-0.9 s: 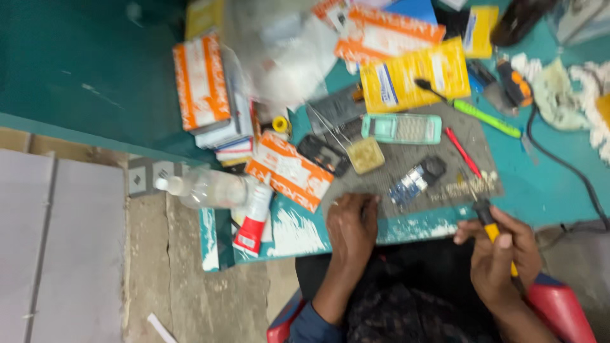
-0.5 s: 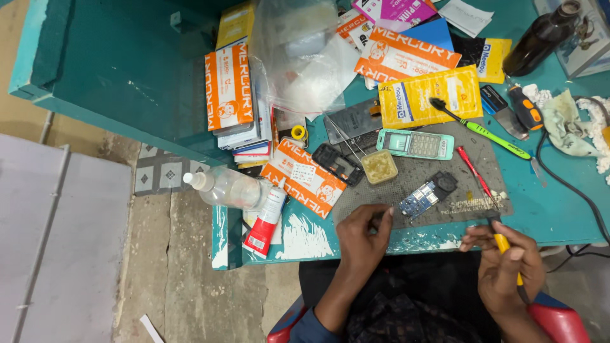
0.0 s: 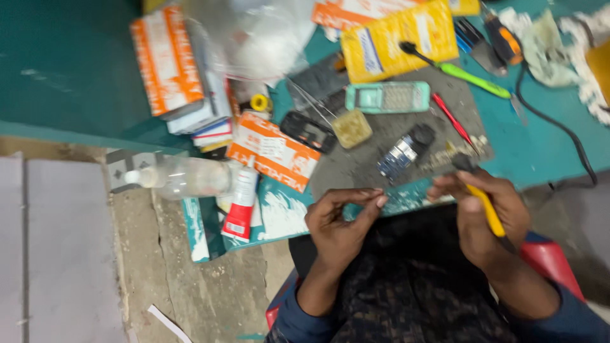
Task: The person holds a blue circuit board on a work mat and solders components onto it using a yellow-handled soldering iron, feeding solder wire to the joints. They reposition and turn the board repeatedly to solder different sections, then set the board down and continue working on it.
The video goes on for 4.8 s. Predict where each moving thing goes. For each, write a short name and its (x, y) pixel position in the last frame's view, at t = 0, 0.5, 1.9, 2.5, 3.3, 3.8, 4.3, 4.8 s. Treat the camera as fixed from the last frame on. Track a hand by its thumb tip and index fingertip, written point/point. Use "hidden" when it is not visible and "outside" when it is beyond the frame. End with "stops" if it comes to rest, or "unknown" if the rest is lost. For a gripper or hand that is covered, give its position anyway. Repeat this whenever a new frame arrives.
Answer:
yellow-handled soldering iron: (474, 189) (458, 194) (452, 201) (446, 202) (432, 236) (419, 259) (416, 267) (413, 266)
tiny metal component: (384, 192) (405, 205) (406, 207) (400, 202) (366, 197) (367, 209) stops
left hand: (380, 199)/(365, 195) (403, 217)/(387, 222) (397, 215)/(379, 211) (389, 217)/(357, 205) (361, 203)/(349, 182) (360, 216)/(360, 205) stops
right hand: (468, 202)/(464, 178) (423, 219)/(444, 180) (413, 216)/(435, 189) (411, 220)/(436, 188) (426, 239)/(434, 228) (417, 260)/(418, 248) (413, 270)/(411, 256) (411, 269)/(406, 255)

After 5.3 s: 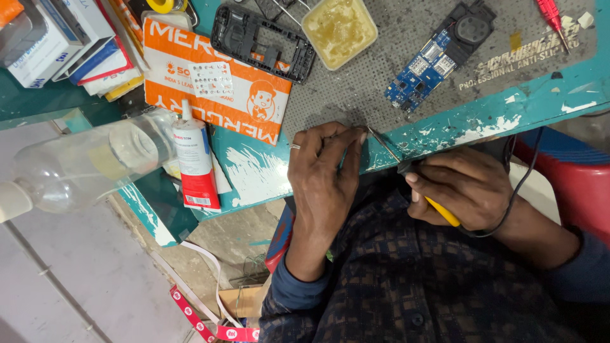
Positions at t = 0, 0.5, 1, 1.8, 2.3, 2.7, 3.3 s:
yellow-handled soldering iron: (417, 186) (450, 178) (515, 149) (522, 132) (467, 120) (470, 122) (465, 127)
left hand: (358, 138)/(358, 126) (357, 138)/(358, 127) (349, 124)/(348, 119) (365, 127)/(364, 119) (349, 121)/(352, 104) (358, 128)/(358, 115) (358, 130)/(354, 114)
right hand: (416, 186)/(411, 177) (445, 179)/(453, 157) (525, 155)/(525, 114) (532, 152)/(512, 114) (471, 137)/(453, 103) (473, 139)/(455, 104) (469, 151)/(451, 114)

